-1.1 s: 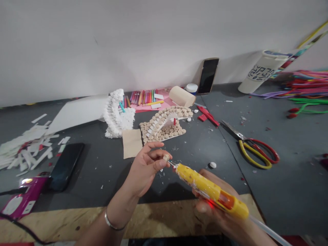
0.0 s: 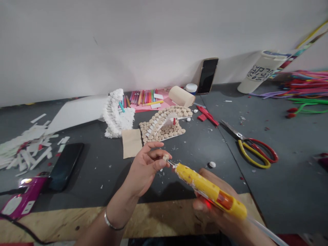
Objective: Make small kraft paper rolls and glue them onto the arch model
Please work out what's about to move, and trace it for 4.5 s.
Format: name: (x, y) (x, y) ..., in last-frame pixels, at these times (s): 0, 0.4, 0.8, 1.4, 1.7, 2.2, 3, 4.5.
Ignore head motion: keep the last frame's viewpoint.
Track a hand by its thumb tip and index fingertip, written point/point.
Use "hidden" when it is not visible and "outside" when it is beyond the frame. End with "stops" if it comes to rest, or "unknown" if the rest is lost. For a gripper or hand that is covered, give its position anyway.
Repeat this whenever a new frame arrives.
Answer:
yellow hot glue gun: (210, 191) (224, 183) (230, 134) (219, 135) stops
small kraft paper roll: (166, 159) (164, 155) (164, 151) (168, 153) hidden hidden hidden hidden
left hand: (168, 161)/(162, 147) (165, 155)/(160, 145) (162, 152)/(159, 140) (167, 154)/(172, 142) (165, 154)/(171, 142) (127, 127)/(127, 124) (156, 132)/(157, 130) (145, 141)/(142, 132)
right hand: (195, 203)/(200, 200) (204, 184)/(209, 185) (225, 141)/(231, 140) (187, 148)/(187, 148) (174, 151)/(173, 150) (190, 151)/(182, 142) (175, 127)/(173, 130) (173, 128)/(169, 123)

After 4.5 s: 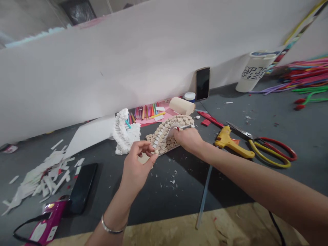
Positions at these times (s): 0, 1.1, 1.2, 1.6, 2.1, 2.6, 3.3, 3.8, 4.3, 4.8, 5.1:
arch model covered in kraft paper rolls: (168, 133) (174, 125) (174, 125) (174, 123) (173, 123) (174, 122) (173, 122) (173, 122) (173, 124) (174, 126) (173, 128)
left hand: (154, 154)/(151, 146) (174, 135)/(173, 137) (175, 134)/(173, 136) (177, 131)/(175, 135) (177, 131)/(176, 134) (177, 131)/(176, 133) (177, 131)/(175, 134) (177, 131)/(175, 134) (173, 134)/(173, 134) (172, 134)/(170, 135) (173, 134)/(170, 136)
right hand: (180, 137)/(175, 132) (187, 142)/(183, 141) (187, 142)/(183, 141) (187, 141)/(184, 141) (187, 140)/(184, 140) (187, 140)/(184, 140) (188, 141)/(184, 141) (188, 142)/(184, 141) (188, 139)/(182, 138) (183, 136)/(177, 134) (183, 138)/(179, 136)

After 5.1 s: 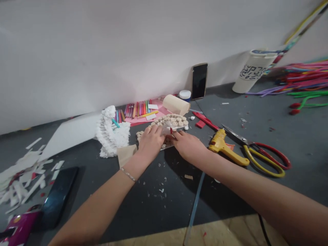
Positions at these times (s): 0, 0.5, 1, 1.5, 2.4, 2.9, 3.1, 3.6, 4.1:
left hand: (164, 137)/(162, 138) (163, 139)/(162, 140) (164, 137)/(162, 139) (164, 137)/(163, 137) (163, 136)/(164, 137) (163, 137)/(163, 139) (163, 137)/(163, 139) (166, 135)/(165, 136) (168, 134)/(167, 134)

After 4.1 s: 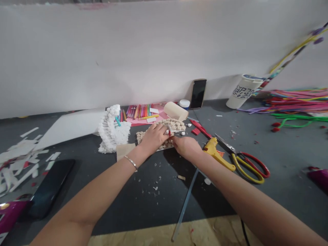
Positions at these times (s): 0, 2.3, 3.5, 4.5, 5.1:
arch model covered in kraft paper rolls: (165, 132) (167, 127) (163, 128) (160, 135) (160, 137)
left hand: (167, 136)/(165, 136) (167, 135)/(165, 137) (167, 137)/(166, 137) (155, 155)/(158, 151) (156, 157)/(159, 154)
right hand: (174, 142)/(174, 141) (179, 142)/(173, 141) (180, 142)/(174, 141) (170, 143)/(165, 140) (173, 148)/(168, 140)

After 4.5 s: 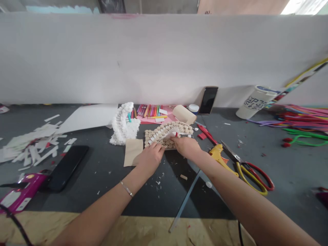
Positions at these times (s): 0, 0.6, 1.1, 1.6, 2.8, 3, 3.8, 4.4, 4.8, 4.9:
arch model covered in kraft paper rolls: (168, 134) (167, 135) (165, 135) (165, 135) (165, 135) (165, 135) (165, 135) (161, 137) stops
left hand: (161, 151)/(164, 149) (161, 153)/(164, 151) (169, 157)/(164, 159) (179, 201)/(182, 190) (147, 161)/(147, 158) (147, 155)/(149, 152) (155, 155)/(157, 152) (154, 152)/(156, 149) stops
right hand: (176, 142)/(171, 139) (179, 147)/(173, 140) (180, 160)/(187, 169) (173, 200)/(156, 188) (191, 180)/(187, 180) (187, 149)/(185, 141) (183, 143)/(181, 137) (176, 142)/(173, 135) (178, 141)/(175, 137) (178, 140)/(176, 138)

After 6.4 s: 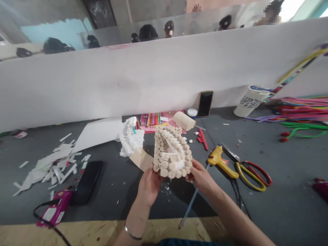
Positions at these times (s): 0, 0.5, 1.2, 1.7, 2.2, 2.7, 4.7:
arch model covered in kraft paper rolls: (172, 152) (171, 155) (172, 167) (170, 171) (170, 173) (170, 171) (178, 168)
left hand: (155, 162)/(159, 159) (158, 168)/(168, 167) (155, 157)/(157, 167) (159, 159)/(155, 170) (161, 161)/(159, 168) (160, 161)/(159, 169) (162, 163)/(163, 177)
right hand: (182, 165)/(181, 165) (186, 165)/(186, 157) (190, 176)/(186, 166) (188, 178)/(184, 167) (189, 180)/(186, 170) (189, 177)/(186, 170) (199, 170)/(201, 171)

